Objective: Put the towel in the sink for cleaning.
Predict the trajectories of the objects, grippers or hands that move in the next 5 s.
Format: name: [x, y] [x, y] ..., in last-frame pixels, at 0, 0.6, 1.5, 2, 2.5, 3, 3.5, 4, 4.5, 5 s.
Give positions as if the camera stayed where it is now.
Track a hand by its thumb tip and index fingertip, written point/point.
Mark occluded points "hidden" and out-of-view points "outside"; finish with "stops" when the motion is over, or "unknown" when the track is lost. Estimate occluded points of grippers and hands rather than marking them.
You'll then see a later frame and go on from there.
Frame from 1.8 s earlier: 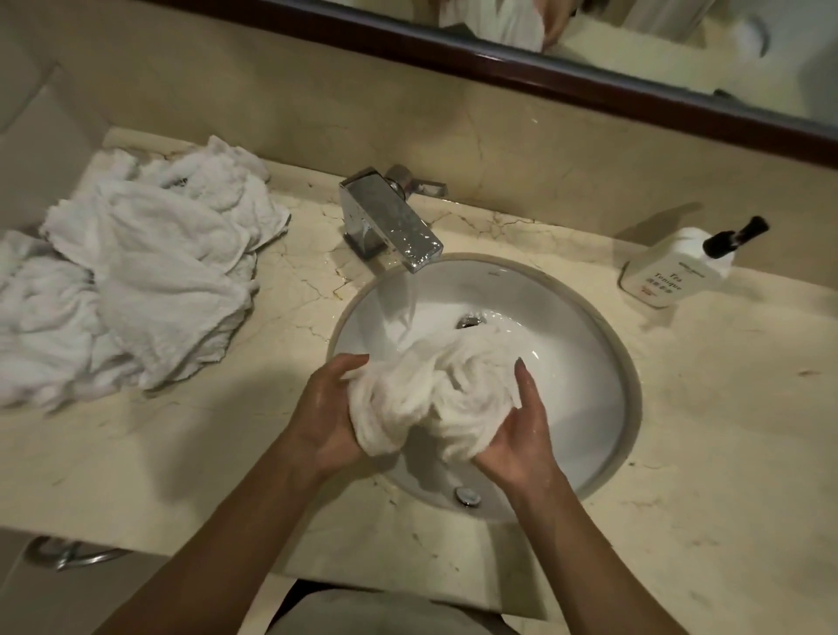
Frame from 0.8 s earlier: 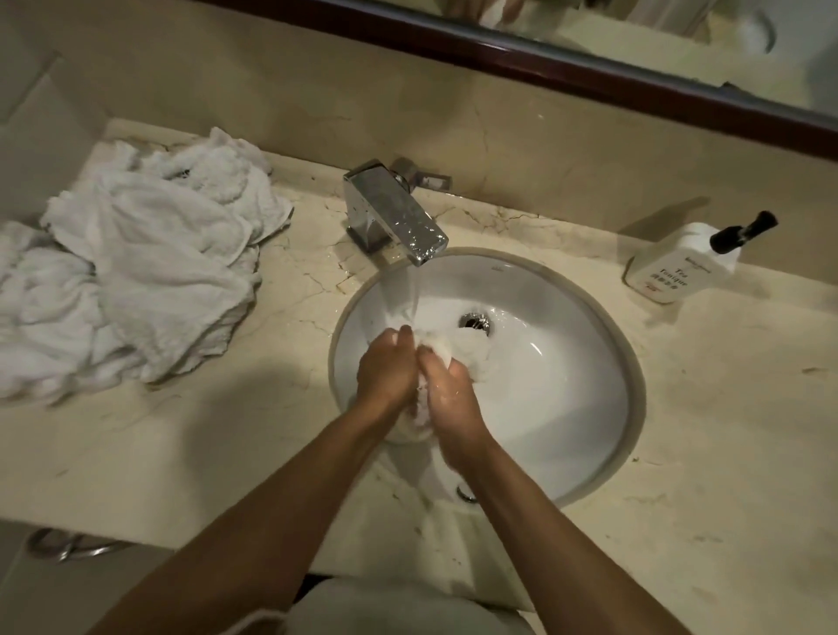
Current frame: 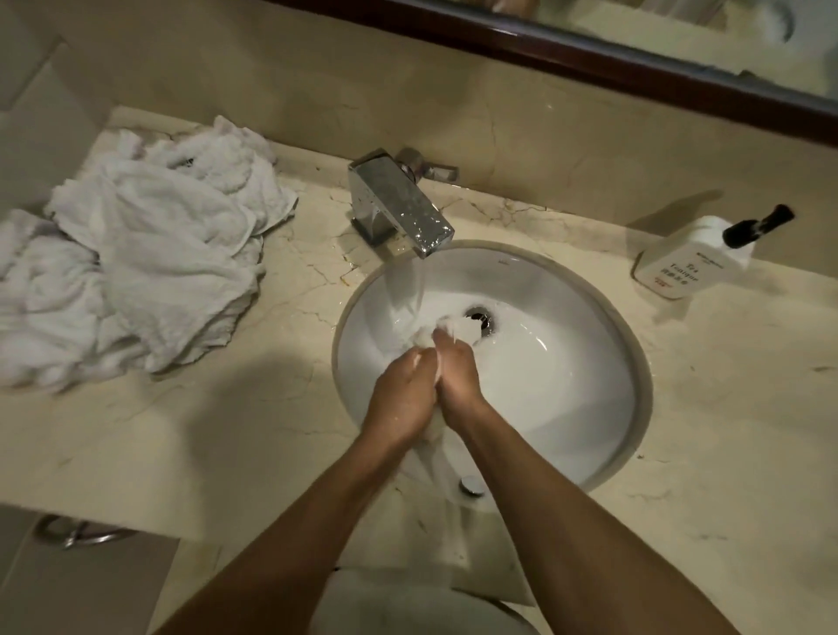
wet white towel with dark emblem: [436, 367] [432, 393] [419, 399] [426, 394] [437, 388] [434, 380] [419, 380] [410, 371] [428, 384] [427, 383]
left hand: [423, 349]/[440, 364] [404, 363]/[430, 377] [409, 332]/[427, 374] [423, 339]/[440, 372] [394, 365]/[404, 373] [400, 331]/[416, 355] [406, 327]/[422, 357] [390, 306]/[406, 337] [386, 349]/[401, 365] [383, 328]/[390, 343]
right hand: [433, 332]/[415, 354] [492, 358]/[452, 368] [419, 348]/[396, 369] [420, 350]/[400, 364] [478, 358]/[442, 383] [467, 350]/[448, 352] [422, 337]/[405, 345] [417, 329]/[395, 342] [458, 369]/[428, 372] [463, 356]/[446, 357]

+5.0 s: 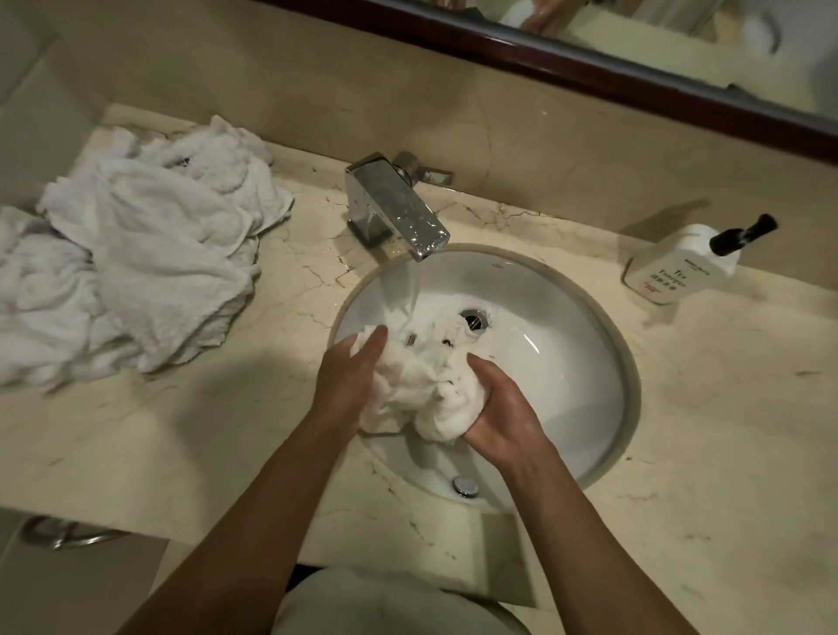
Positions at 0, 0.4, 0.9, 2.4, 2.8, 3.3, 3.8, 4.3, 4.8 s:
wet white towel with dark emblem: [422, 384] [423, 398] [426, 361] [415, 374] [413, 371] [413, 369] [414, 378] [420, 374] [410, 353]
left hand: [378, 328]/[385, 343] [406, 320]/[420, 343] [421, 322]/[435, 359] [399, 329]/[415, 351] [378, 342]/[393, 352] [360, 313]/[372, 325] [387, 318]/[394, 334] [416, 325]/[427, 337] [398, 324]/[410, 322]
right hand: [458, 357]/[440, 358] [417, 324]/[405, 337] [423, 328]/[401, 338] [412, 323]/[406, 332] [416, 357]/[404, 353] [442, 357]/[451, 339] [421, 317]/[419, 320] [443, 312]/[431, 306] [391, 397]/[410, 366]

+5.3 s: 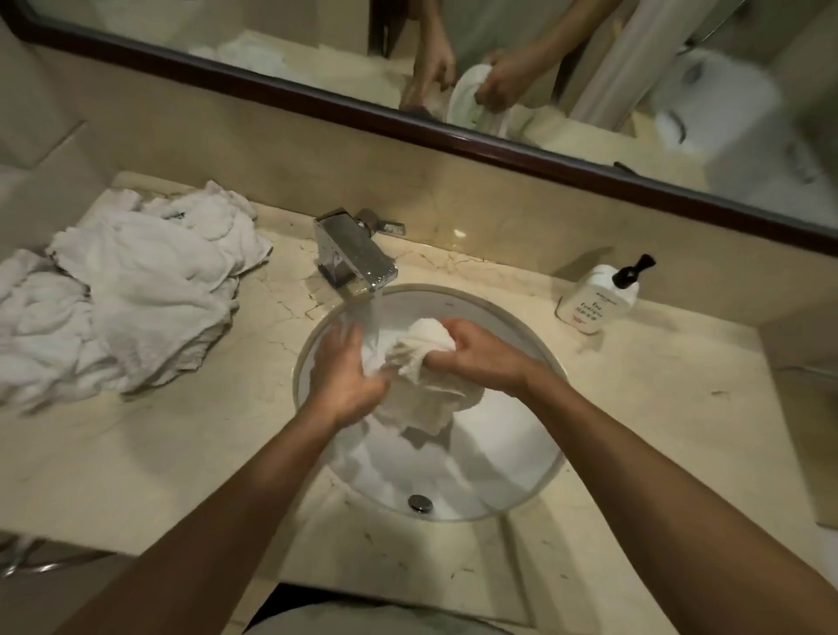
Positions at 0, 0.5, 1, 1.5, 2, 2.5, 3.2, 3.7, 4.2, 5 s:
wet white towel with dark emblem: [419, 373] [442, 376] [430, 327] [421, 304] [409, 351] [440, 356] [420, 378] [414, 387] [405, 389] [405, 392]
left hand: [383, 372]/[360, 317] [451, 323]/[460, 308] [440, 294]/[454, 262] [434, 258]/[438, 240] [367, 368]/[345, 283] [429, 331]/[437, 305] [388, 329]/[417, 343] [390, 331]/[423, 344] [415, 339]/[412, 353] unknown
right hand: [418, 359]/[416, 351] [460, 369]/[457, 333] [443, 282]/[453, 258] [343, 348]/[376, 319] [408, 354]/[408, 304] [434, 306]/[443, 298] [400, 399]/[398, 377] [428, 370]/[394, 398] [367, 418]/[386, 420] unknown

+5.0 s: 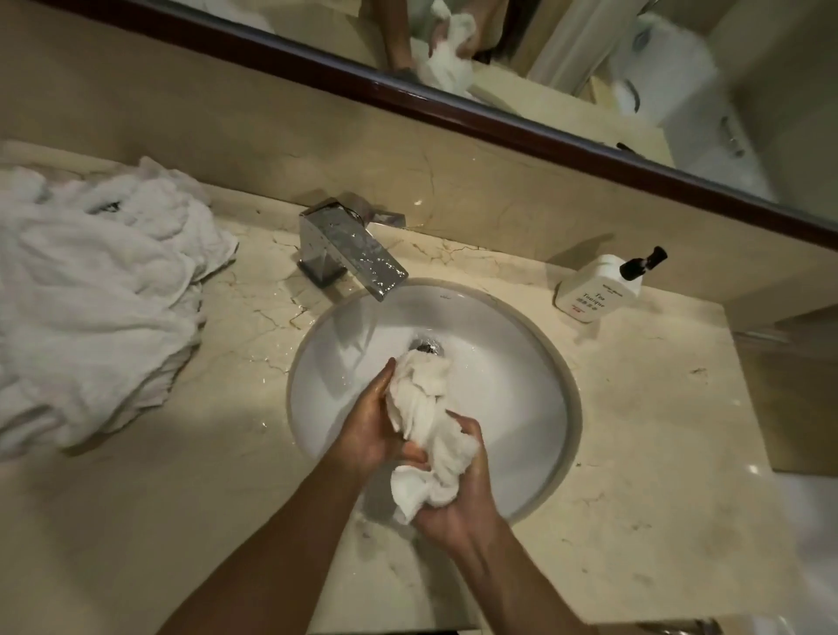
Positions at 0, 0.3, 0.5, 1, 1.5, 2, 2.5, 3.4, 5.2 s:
wet white towel with dark emblem: [425, 411] [429, 416] [443, 417] [430, 425] [454, 410] [432, 402] [421, 410] [428, 382] [396, 405]

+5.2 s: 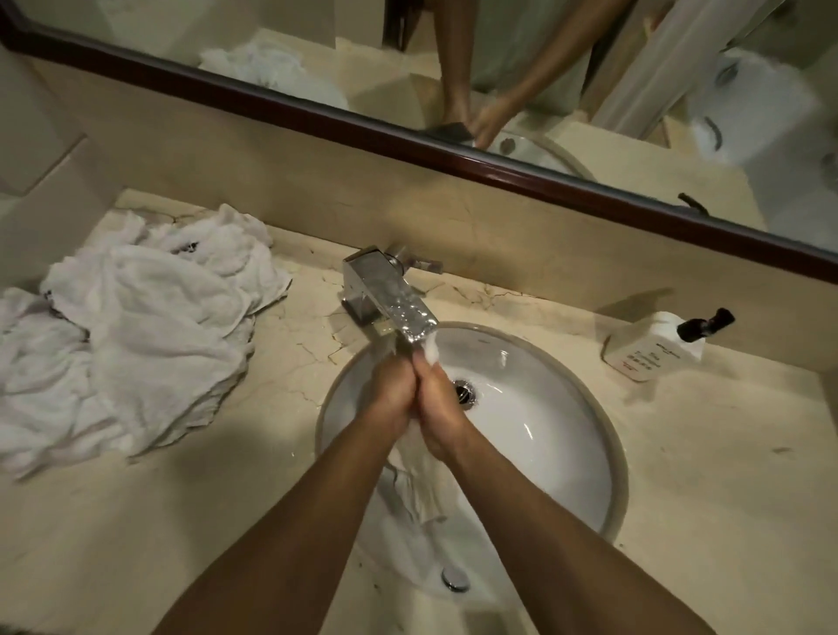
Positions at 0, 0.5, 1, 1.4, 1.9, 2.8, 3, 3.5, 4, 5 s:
wet white towel with dark emblem: [419, 452] [409, 450] [417, 447] [431, 428] [418, 410] [407, 440] [407, 437] [408, 429] [409, 421] [420, 409]
right hand: [410, 352]/[390, 359] [399, 356]/[382, 362] [406, 375]/[395, 390] [486, 357]/[453, 381] [420, 367]/[415, 356] [398, 355]/[388, 364] unknown

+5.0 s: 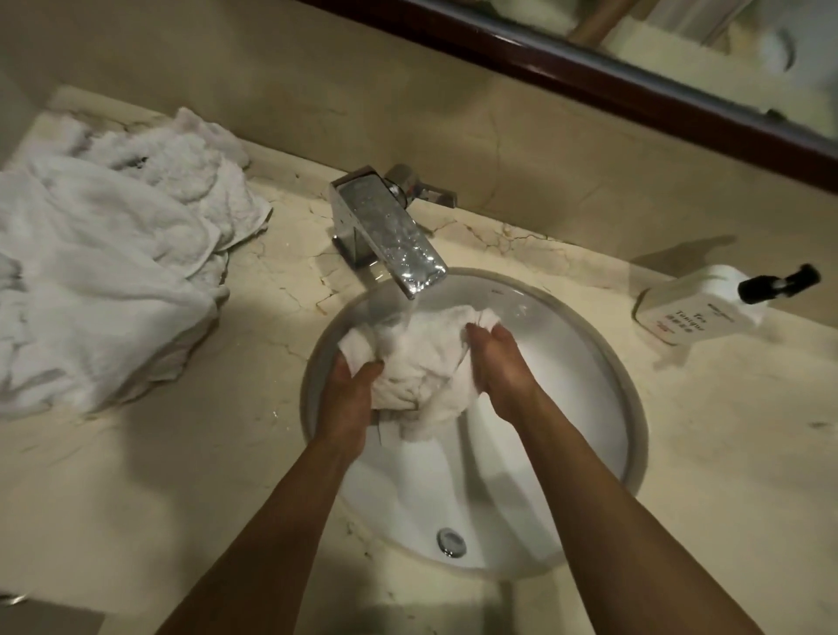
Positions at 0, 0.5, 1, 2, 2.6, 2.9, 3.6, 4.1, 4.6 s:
wet white towel with dark emblem: [422, 367] [423, 372] [424, 378] [398, 385] [394, 363] [418, 362] [413, 385] [414, 393] [415, 401]

